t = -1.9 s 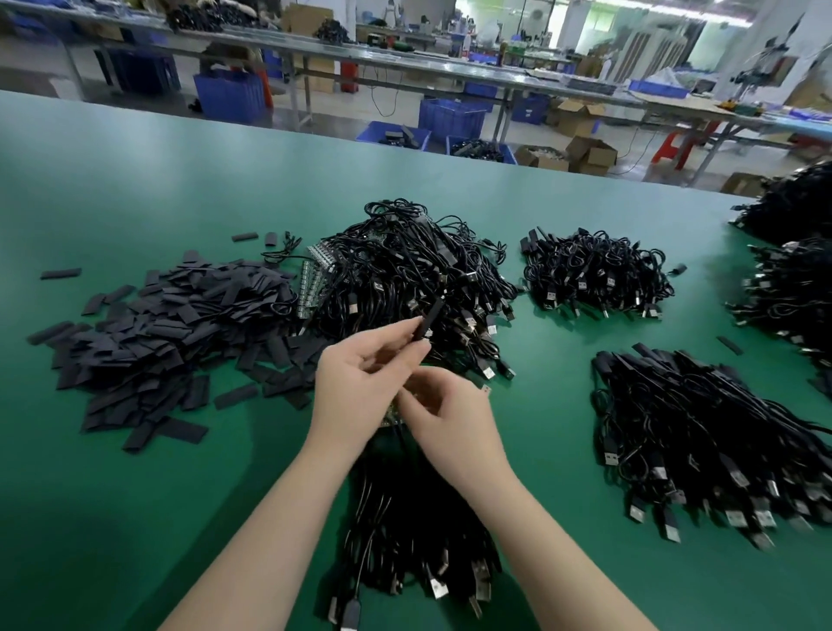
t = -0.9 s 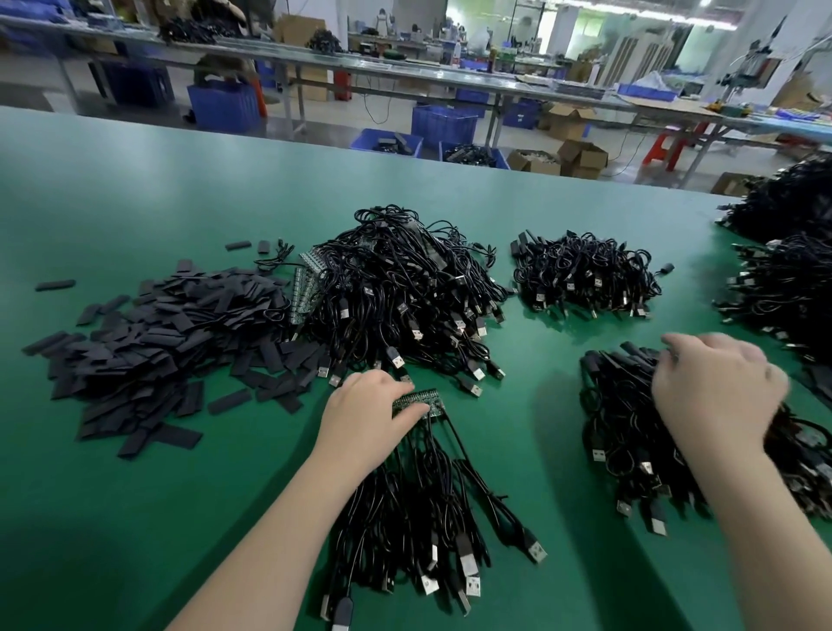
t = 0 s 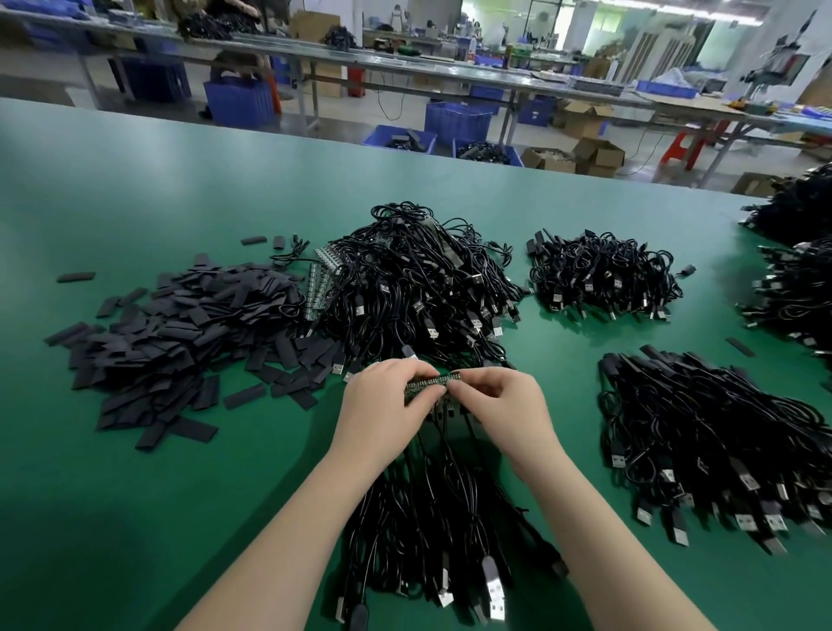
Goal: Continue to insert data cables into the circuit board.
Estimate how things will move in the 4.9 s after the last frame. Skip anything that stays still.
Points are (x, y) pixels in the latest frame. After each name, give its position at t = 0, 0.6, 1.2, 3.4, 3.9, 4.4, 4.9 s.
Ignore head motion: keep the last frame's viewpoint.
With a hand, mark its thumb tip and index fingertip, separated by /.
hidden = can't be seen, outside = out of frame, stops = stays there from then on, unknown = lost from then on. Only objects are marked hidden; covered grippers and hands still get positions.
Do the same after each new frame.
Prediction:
black USB cable with small circuit board: (516, 518) (525, 526) (521, 381) (329, 444) stops
flat black sleeve: hidden hidden hidden (442, 301) (489, 385) (475, 390) (475, 393)
left hand: (440, 381)/(437, 370) (457, 377)/(454, 372) (449, 363)/(448, 327) (438, 377)/(438, 365) (459, 396)/(455, 378) (458, 401)/(456, 378) (453, 396)/(463, 394)
right hand: (448, 383)/(450, 376) (466, 384)/(470, 391) (523, 297)/(528, 298) (429, 305)/(431, 308) (474, 386)/(475, 378) (471, 386)/(470, 377) (458, 397)/(460, 388)

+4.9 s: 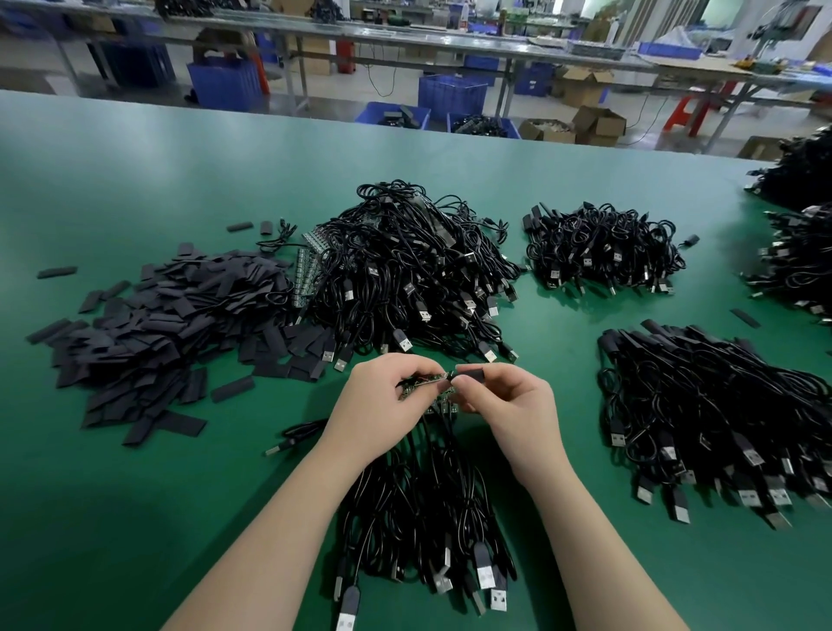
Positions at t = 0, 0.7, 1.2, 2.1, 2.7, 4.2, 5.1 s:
left hand: (445, 380)/(454, 378) (446, 380)/(453, 359) (448, 384)/(458, 364) (447, 383)/(460, 365) (446, 382)/(458, 362) (445, 380)/(453, 358) (446, 378)/(450, 361)
right hand: (451, 381)/(452, 372) (463, 371)/(465, 369) (463, 373)/(469, 361) (461, 373)/(460, 371) (462, 373)/(466, 363) (465, 368)/(465, 372) (467, 365)/(462, 366)

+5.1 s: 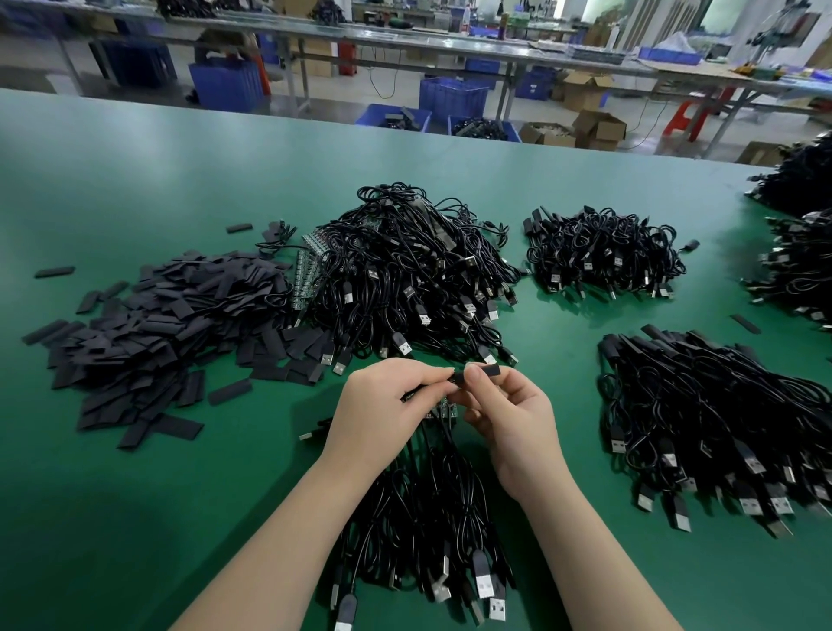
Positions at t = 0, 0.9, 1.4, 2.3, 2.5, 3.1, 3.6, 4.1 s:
black USB cable with small circuit board: (324, 427) (321, 432) (319, 437) (496, 367) (712, 323) hidden hidden hidden
flat black sleeve: (477, 373) (465, 361) (460, 362) (581, 335) (721, 245) hidden hidden hidden
left hand: (446, 382)/(450, 366) (438, 375)/(445, 358) (440, 379)/(442, 360) (440, 360)/(425, 322) (415, 360)/(425, 330) (440, 391)/(436, 366) (443, 380)/(442, 376) (446, 383)/(447, 377)
right hand: (468, 371)/(463, 371) (458, 372)/(475, 333) (467, 370)/(475, 334) (564, 333)/(547, 337) (724, 265)/(710, 285) (450, 385)/(464, 367) (449, 393)/(453, 392) (501, 359)/(500, 365)

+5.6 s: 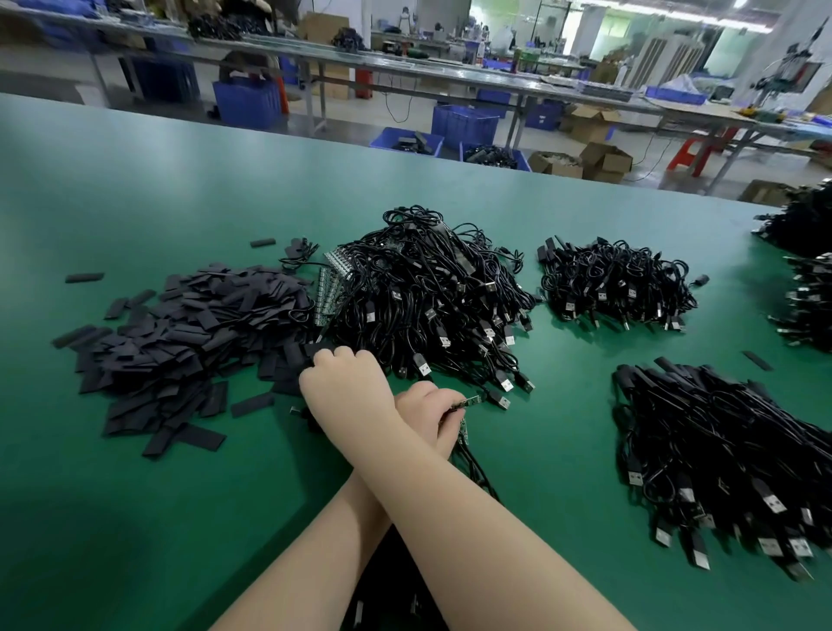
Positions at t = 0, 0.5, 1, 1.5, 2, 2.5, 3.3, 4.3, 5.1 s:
short black sleeve: hidden (318, 349) (448, 299) (493, 407) (484, 408) (484, 405) hidden (536, 402) (536, 402)
flat black sleeve: (252, 405) (252, 405) (252, 405) (252, 405) (252, 405) (252, 405) (252, 405) (238, 402) (294, 327)
right hand: (325, 384)/(316, 380) (344, 387)/(325, 377) (451, 326)/(447, 299) (496, 400)/(509, 374) (492, 411)/(499, 384) (481, 417)/(495, 389) (550, 391)/(571, 352) (266, 396)/(246, 384) (302, 334)/(287, 314)

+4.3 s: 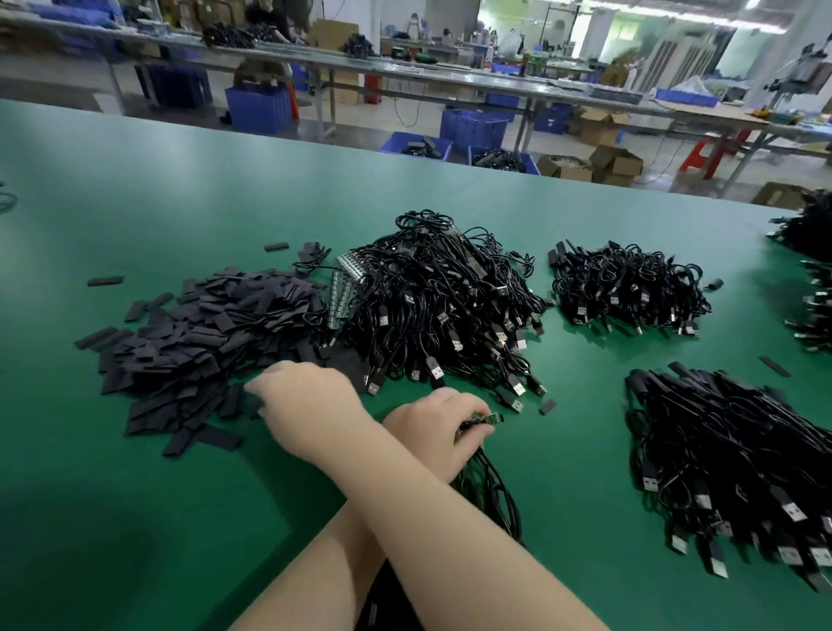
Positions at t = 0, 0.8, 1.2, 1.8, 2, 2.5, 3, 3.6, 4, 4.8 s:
black USB cable with small circuit board: hidden hidden (349, 428) (352, 428) (353, 429) (353, 430) (349, 430) (358, 425) (364, 426) (370, 423)
flat black sleeve: (254, 403) (313, 330) (524, 388) (500, 405) (497, 400) (503, 409) (510, 406) stops
right hand: (281, 398)/(262, 386) (320, 337)/(305, 317) (523, 385)/(532, 370) (501, 403)/(510, 392) (494, 405)/(497, 381) (488, 412)/(495, 407) (498, 407)/(502, 405) (518, 403)/(519, 402) (503, 407)/(511, 400) (505, 405)/(517, 400)

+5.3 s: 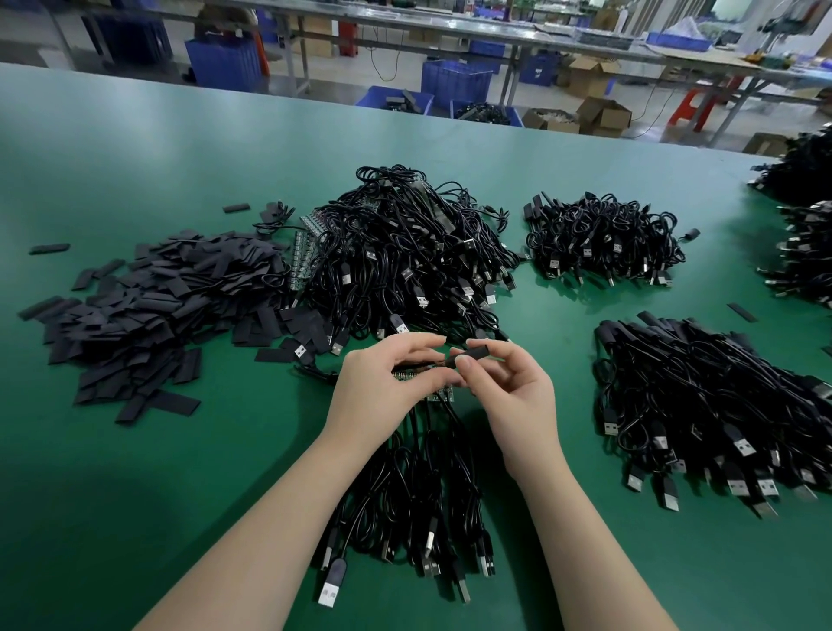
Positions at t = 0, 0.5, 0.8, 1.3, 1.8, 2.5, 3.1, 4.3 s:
black USB cable with small circuit board: (325, 376) (321, 372) (323, 371) (324, 370) (325, 370) (424, 365) (583, 337) (604, 381)
flat black sleeve: (467, 355) (474, 353) (471, 354) (475, 355) (468, 353) (459, 330) (609, 220) (583, 330)
left hand: (460, 373)/(454, 341) (444, 367)/(443, 351) (443, 366)/(446, 356) (445, 369)/(452, 360) (446, 368)/(452, 349) (448, 345)/(453, 334) (418, 327)/(428, 302) (432, 362)/(431, 349)
right hand: (459, 360)/(465, 346) (467, 356)/(474, 345) (457, 361)/(465, 348) (460, 357)/(471, 351) (450, 363)/(472, 335) (421, 387)/(410, 373) (583, 274)/(571, 291) (448, 366)/(453, 350)

